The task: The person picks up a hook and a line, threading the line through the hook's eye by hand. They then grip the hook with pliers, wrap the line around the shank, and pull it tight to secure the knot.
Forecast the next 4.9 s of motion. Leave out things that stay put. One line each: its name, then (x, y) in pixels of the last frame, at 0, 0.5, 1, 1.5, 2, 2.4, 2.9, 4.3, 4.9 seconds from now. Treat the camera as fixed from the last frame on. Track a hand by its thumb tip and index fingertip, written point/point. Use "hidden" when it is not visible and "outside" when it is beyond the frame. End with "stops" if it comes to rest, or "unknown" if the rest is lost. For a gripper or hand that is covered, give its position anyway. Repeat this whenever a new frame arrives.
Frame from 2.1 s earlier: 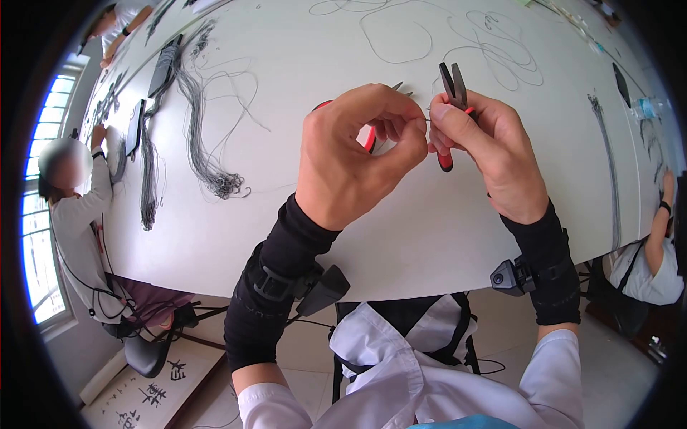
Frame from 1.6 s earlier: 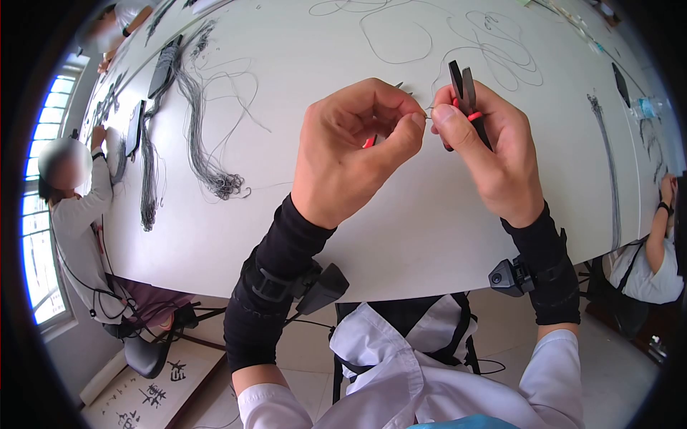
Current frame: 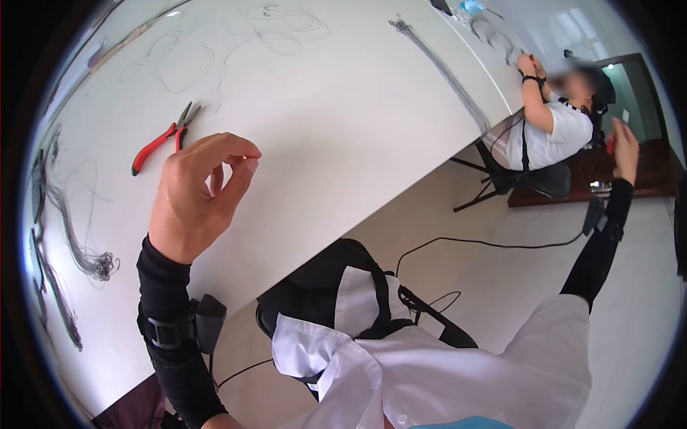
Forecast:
red-handled flat-nose pliers: (619, 131) (433, 15) (410, 30) (289, 88) (228, 165) (178, 157) (212, 80) (211, 101) (213, 99)
fishing hook with thin line: (616, 118) (421, 18) hidden hidden hidden hidden hidden hidden hidden
fishing hook with thin line: (117, 263) (117, 263) (117, 263) (133, 268) (180, 284) (177, 171) (206, 104) (204, 123) (203, 121)
left hand: (245, 165)/(251, 157) (223, 159)/(228, 151) (170, 248)/(165, 237) (131, 297)/(126, 282) (172, 303)/(167, 299) (160, 193)/(158, 191) (190, 125)/(186, 117) (185, 134)/(188, 136) (183, 133)/(183, 136)
right hand: (614, 120)/(609, 119) (425, 16)/(435, 18) (406, 9)/(401, 14) (281, 83)/(274, 86) (226, 181)/(227, 172) (166, 184)/(178, 178) (196, 93)/(203, 104) (195, 120)/(202, 119) (196, 119)/(204, 118)

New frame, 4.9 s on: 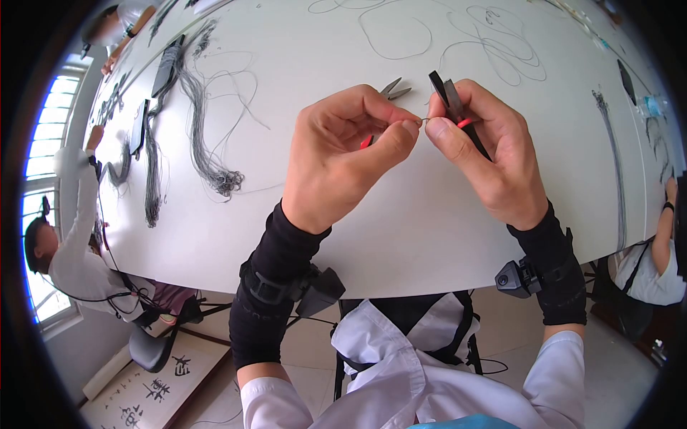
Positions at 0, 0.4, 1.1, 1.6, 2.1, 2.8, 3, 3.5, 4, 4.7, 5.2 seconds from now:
red-handled flat-nose pliers: (458, 116) (453, 114) (446, 106) (423, 120) (421, 121) (421, 124) (423, 126) (433, 124) (424, 120) (420, 122) (419, 128)
fishing hook with thin line: (424, 119) (421, 119) (417, 108) (404, 98) (407, 97) (409, 101) (409, 102) (396, 94) (404, 94) (401, 97) (400, 105)
left hand: (410, 130)/(406, 130) (392, 131)/(398, 119) (400, 125)/(394, 119) (384, 117)/(383, 109) (387, 117)/(386, 109) (389, 116)/(387, 105) (393, 117)/(389, 111) (385, 108)/(377, 106) (394, 111)/(383, 110) (395, 112)/(385, 109) (396, 117)/(378, 121)
right hand: (435, 127)/(437, 126) (431, 125)/(430, 129) (436, 111)/(431, 122) (420, 126)/(415, 140) (418, 126)/(416, 143) (419, 129)/(420, 150) (420, 129)/(420, 161) (444, 106)/(409, 129) (421, 124)/(412, 138) (418, 129)/(418, 132) (416, 137)/(417, 145)

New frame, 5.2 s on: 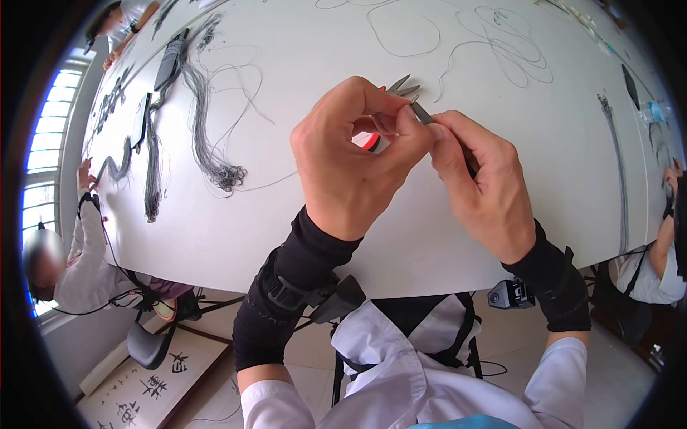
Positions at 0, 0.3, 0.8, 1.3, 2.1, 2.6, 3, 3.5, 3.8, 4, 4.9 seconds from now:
red-handled flat-nose pliers: (433, 125) (429, 127) (469, 98) (436, 117) (446, 116) (437, 115) (427, 133) (437, 154) (443, 160) (446, 160) (448, 150)
fishing hook with thin line: (414, 101) (411, 103) (398, 87) (417, 91) (427, 89) (422, 92) (412, 108) (419, 109) (422, 110) (425, 109) (426, 103)
left hand: (410, 113)/(391, 117) (407, 114)/(389, 117) (391, 97)/(386, 102) (404, 102)/(400, 100) (429, 120)/(421, 152) (379, 77)/(402, 69) (392, 117)/(378, 143) (399, 114)/(379, 157) (396, 115)/(373, 158) (404, 114)/(376, 161) (404, 106)/(388, 149)
right hand: (431, 134)/(429, 142) (430, 129)/(417, 166) (473, 89)/(451, 125) (437, 121)/(430, 137) (438, 120)/(439, 131) (435, 118)/(434, 145) (425, 130)/(424, 172) (436, 123)/(426, 179) (440, 119)/(429, 179) (442, 116)/(431, 178) (449, 104)/(437, 166)

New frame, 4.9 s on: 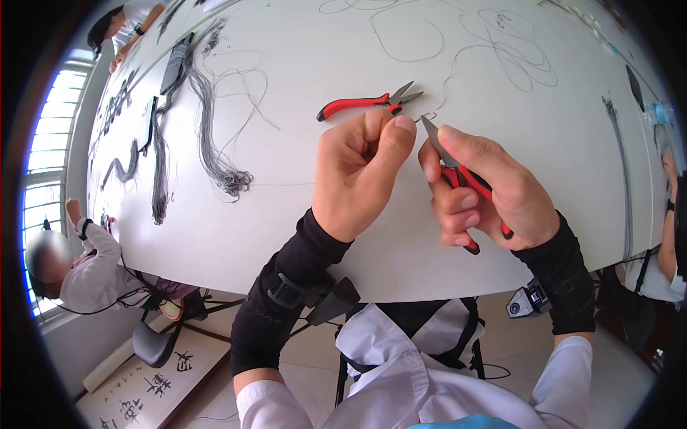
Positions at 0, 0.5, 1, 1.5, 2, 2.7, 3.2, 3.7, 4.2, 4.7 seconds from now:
red-handled flat-nose pliers: (449, 162) (471, 123) (505, 103) (488, 113) (478, 121) (481, 121) (484, 123) (485, 119) (631, 174) hidden
fishing hook with thin line: (427, 115) (414, 114) (465, 100) (451, 120) (445, 138) (443, 132) (443, 130) (445, 130) (619, 167) hidden
left hand: (406, 117)/(390, 160) (389, 107)/(400, 135) (327, 98)/(389, 58) (413, 127)/(428, 103) (426, 144)/(426, 131) (419, 145)/(422, 135) (422, 145)/(421, 132) (419, 138)/(425, 122) (420, 138)/(423, 132) (468, 230)/(468, 223)
right hand: (450, 116)/(438, 177) (453, 128)/(443, 157) (478, 94)/(469, 116) (462, 115)/(461, 139) (455, 125)/(451, 149) (451, 129)/(446, 143) (452, 127)/(454, 136) (460, 118)/(455, 143) (625, 161)/(611, 168) unknown

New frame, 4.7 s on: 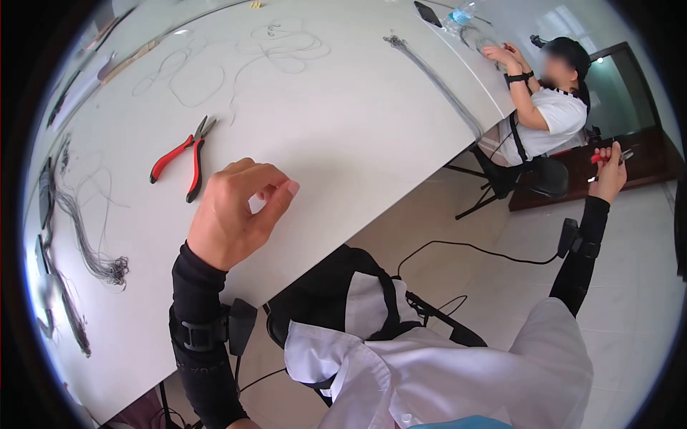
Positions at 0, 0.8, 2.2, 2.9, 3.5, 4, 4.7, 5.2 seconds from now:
red-handled flat-nose pliers: (609, 157) (407, 31) (213, 126) (238, 98) (226, 105) (238, 92) (241, 90) (234, 90)
fishing hook with thin line: (623, 152) (401, 39) hidden hidden hidden hidden hidden hidden
fishing hook with thin line: hidden hidden (115, 289) (212, 108) (213, 119) (214, 121) (216, 121) (212, 117)
left hand: (282, 191)/(280, 187) (260, 176)/(271, 155) (113, 294)/(109, 293) (211, 124)/(205, 119) (205, 130)/(202, 125) (207, 134)/(203, 128) (207, 140)/(204, 127) (205, 132)/(201, 130)
right hand: (615, 142)/(609, 146) (402, 31)/(408, 31) (205, 114)/(200, 138) (224, 95)/(219, 100) (216, 108)/(216, 119) (219, 111)/(226, 108) (220, 112)/(225, 104) (223, 89)/(223, 108)

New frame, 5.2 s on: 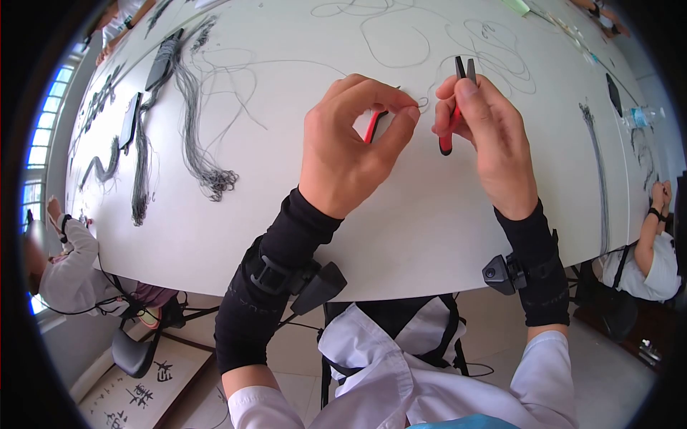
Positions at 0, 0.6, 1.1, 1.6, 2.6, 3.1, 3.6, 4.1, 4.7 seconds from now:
red-handled flat-nose pliers: (466, 97) (429, 108) (429, 109) (428, 111) (440, 104) (428, 106) stops
fishing hook with thin line: (423, 103) (417, 88) (419, 88) (416, 88) (405, 77) (412, 82) (416, 83) (420, 84) (423, 84)
left hand: (408, 115)/(403, 108) (404, 99)/(406, 100) (407, 104)/(408, 106) (408, 104)/(408, 107) (396, 92)/(395, 90) (407, 98)/(408, 96) (406, 95)/(411, 113) (248, 46)/(383, 6) (410, 97)/(450, 175)
right hand: (458, 88)/(441, 102) (431, 103)/(425, 130) (430, 106)/(429, 130) (427, 108)/(428, 135) (446, 99)/(426, 110) (429, 107)/(423, 116) (429, 108)/(427, 127) (432, 106)/(426, 138) (440, 98)/(431, 137)

